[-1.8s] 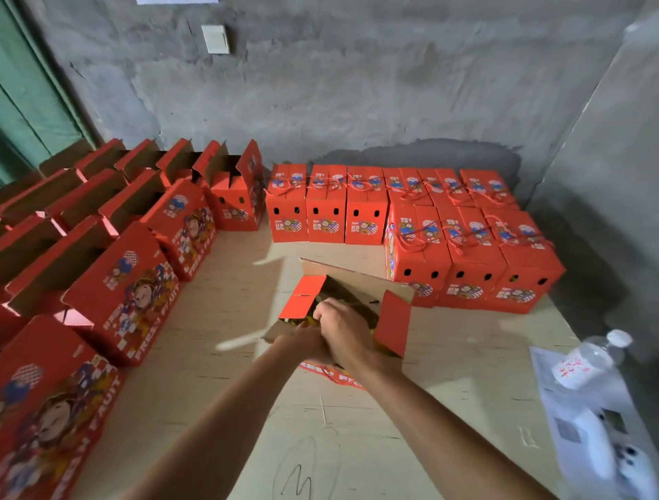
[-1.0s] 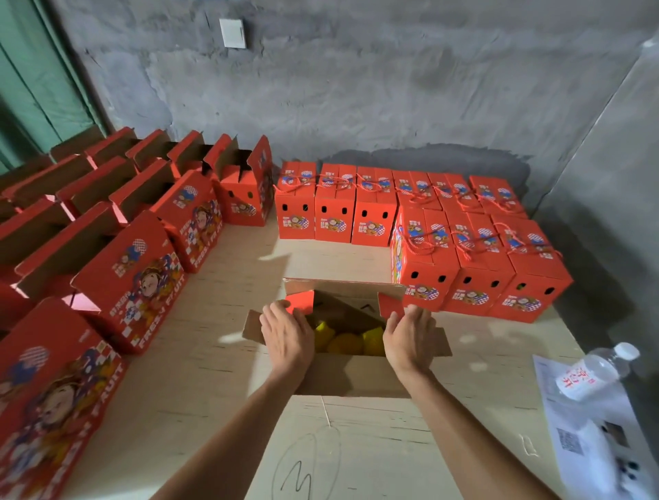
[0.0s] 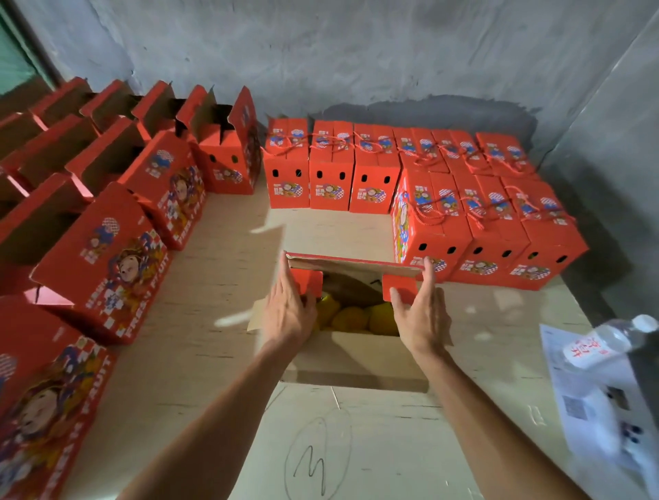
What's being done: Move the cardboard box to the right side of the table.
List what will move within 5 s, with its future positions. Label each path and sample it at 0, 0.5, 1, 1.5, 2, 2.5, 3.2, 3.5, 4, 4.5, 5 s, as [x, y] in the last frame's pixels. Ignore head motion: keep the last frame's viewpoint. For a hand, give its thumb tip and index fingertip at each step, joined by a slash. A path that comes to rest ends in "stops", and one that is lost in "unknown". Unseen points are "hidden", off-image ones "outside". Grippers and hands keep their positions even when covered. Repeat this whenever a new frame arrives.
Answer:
red cardboard fruit box: [352, 322] [353, 330] [360, 319] [361, 314] [358, 314] [361, 318] [365, 320] [363, 316] [365, 317] [358, 316] [360, 318]
left hand: [313, 283]/[281, 254] [339, 305]/[305, 280] [339, 296]/[308, 274] [340, 292]/[309, 271] [317, 294]/[291, 274] [326, 295]/[332, 294] [297, 310]/[315, 304] [310, 345]/[309, 309] [333, 301]/[298, 276] [348, 283]/[342, 291] [344, 281]/[335, 293]
right hand: [392, 290]/[426, 263] [374, 304]/[399, 285] [378, 297]/[399, 272] [413, 236]/[420, 258] [405, 277]/[408, 260] [412, 282]/[415, 266] [434, 320]/[422, 304] [422, 351]/[422, 309] [410, 300]/[426, 281] [391, 284]/[402, 292] [393, 280]/[406, 296]

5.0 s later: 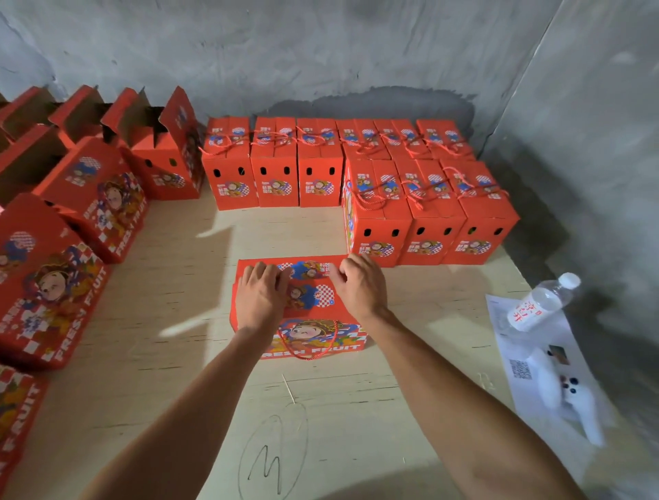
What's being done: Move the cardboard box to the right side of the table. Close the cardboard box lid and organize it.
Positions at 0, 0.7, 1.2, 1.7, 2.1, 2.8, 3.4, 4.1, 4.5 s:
red cardboard fruit box: [302, 307] [303, 305] [300, 311] [289, 333] [290, 333] [292, 336] [296, 340] [310, 257] [329, 198]
left hand: [283, 272]/[275, 285] [287, 267]/[275, 249] [300, 270]/[281, 246] [256, 261]/[231, 284] [255, 294]/[243, 325] [245, 260]/[254, 257] [276, 247]/[285, 255] [285, 182]/[292, 192] [305, 211]/[309, 205]
right hand: [333, 266]/[345, 281] [325, 266]/[333, 252] [326, 261]/[346, 272] [315, 291]/[326, 312] [302, 283]/[307, 296] [302, 305]/[315, 298] [286, 231]/[282, 249] [299, 144]/[288, 149] [332, 111]/[324, 117]

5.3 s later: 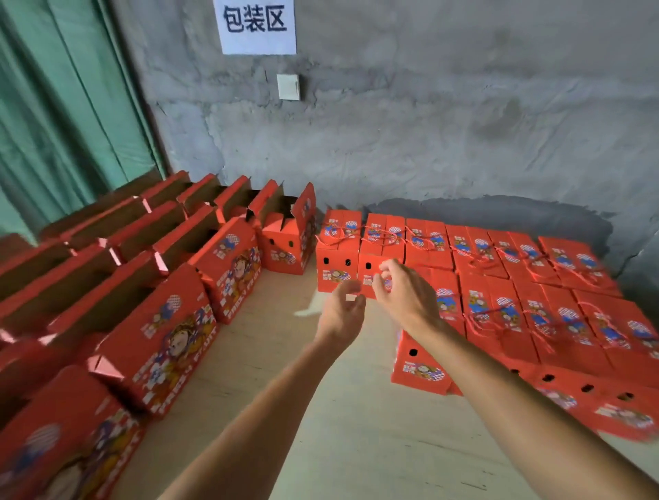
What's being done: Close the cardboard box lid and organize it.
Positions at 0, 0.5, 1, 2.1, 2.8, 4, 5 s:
red cardboard fruit box: [285, 233] [285, 233] [283, 228] [302, 336] [369, 454] [381, 470] [383, 463]
left hand: [359, 297]/[361, 287] [242, 246]/[247, 243] [236, 234]/[219, 229] [269, 342]/[279, 324] outside [326, 413]/[331, 411] [350, 433]/[337, 410]
right hand: [378, 273]/[381, 268] [279, 235]/[290, 233] [286, 216]/[298, 218] [338, 325]/[336, 322] [413, 383]/[425, 371] [445, 426]/[471, 397] [426, 447]/[461, 419]

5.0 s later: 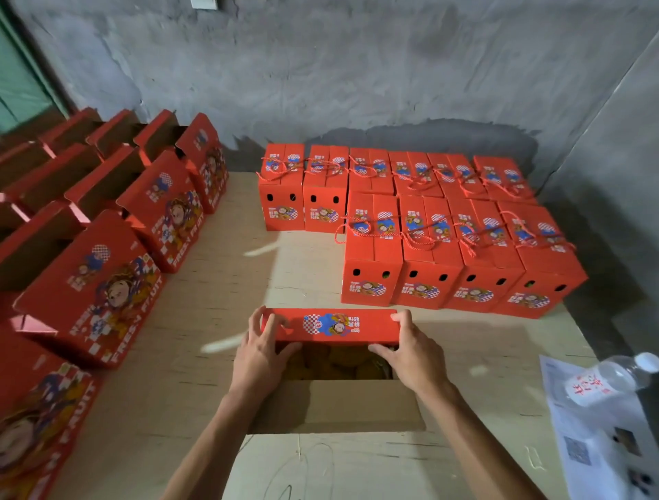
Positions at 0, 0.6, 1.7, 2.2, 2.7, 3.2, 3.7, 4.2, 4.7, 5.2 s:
red cardboard fruit box: [335, 366] [334, 367] [328, 361] [335, 359] [334, 360] [332, 360] [333, 358] [310, 367] [311, 381] [311, 334]
left hand: [299, 344]/[286, 327] [300, 343]/[247, 320] [251, 332]/[283, 336] [310, 345]/[296, 336] [311, 333]/[290, 331] [311, 333]/[288, 327] [311, 328]/[269, 306] [298, 317]/[284, 329] [274, 273]/[281, 290] [285, 236]/[292, 242]
right hand: [367, 345]/[397, 318] [380, 339]/[376, 328] [373, 380]/[376, 360] [377, 337]/[376, 342] [372, 337]/[375, 350] [368, 334]/[371, 342] [366, 337]/[381, 314] [332, 348]/[354, 391] [254, 332]/[261, 339] [294, 213]/[287, 222]

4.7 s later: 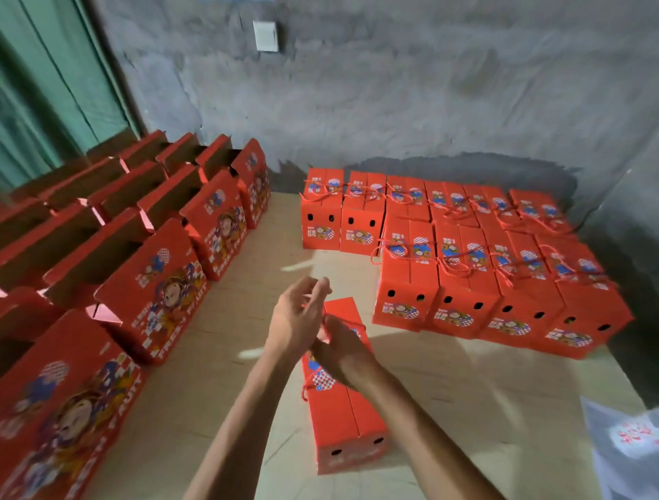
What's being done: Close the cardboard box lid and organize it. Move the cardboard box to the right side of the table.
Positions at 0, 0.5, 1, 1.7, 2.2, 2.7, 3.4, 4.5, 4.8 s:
red cardboard fruit box: [345, 392] [347, 347] [359, 255] [350, 265] stops
red cardboard fruit box: [62, 407] [62, 407] [62, 407] [62, 407] [62, 407] [56, 414] [285, 372] [354, 369] [357, 366]
left hand: [326, 282]/[331, 298] [335, 249]/[339, 256] [368, 223]/[353, 219] [371, 223]/[368, 218] [245, 283]/[251, 277] [35, 367]/[18, 383] [302, 366]/[295, 362] [327, 375]/[309, 358] [310, 347]/[309, 324]
right hand: [303, 335]/[307, 342] [343, 230]/[337, 237] [355, 178]/[350, 187] [373, 202]/[377, 215] [240, 271]/[243, 275] [44, 310]/[89, 287] [301, 346]/[332, 326] [427, 348]/[417, 329] [424, 345]/[429, 329]

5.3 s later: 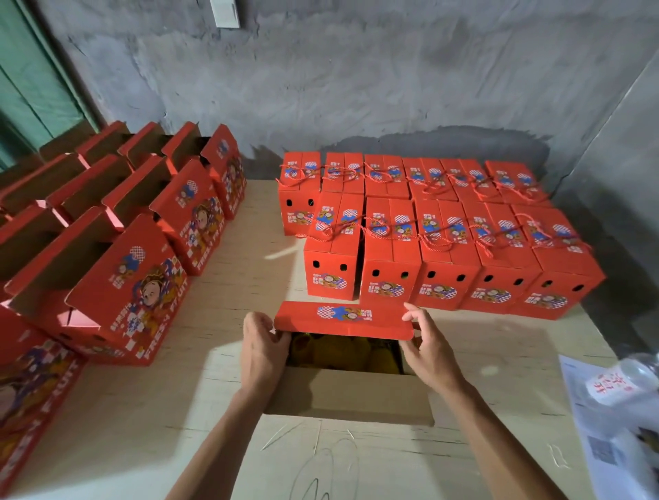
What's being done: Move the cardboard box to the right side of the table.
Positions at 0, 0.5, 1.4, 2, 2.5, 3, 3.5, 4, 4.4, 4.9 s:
left hand: [289, 331]/[273, 327] [333, 330]/[313, 298] [332, 334]/[311, 305] [331, 336]/[314, 306] [291, 325]/[259, 317] [312, 337]/[315, 319] [315, 347]/[308, 347] [317, 349]/[317, 349] [308, 307]/[300, 332] [318, 322]/[312, 328]
right hand: [398, 339]/[405, 317] [376, 333]/[403, 317] [376, 336]/[405, 313] [372, 312]/[379, 303] [360, 325]/[373, 300] [360, 325]/[372, 302] [360, 412]/[388, 338] [358, 424]/[375, 355] [369, 354]/[388, 327] [371, 341]/[392, 335]

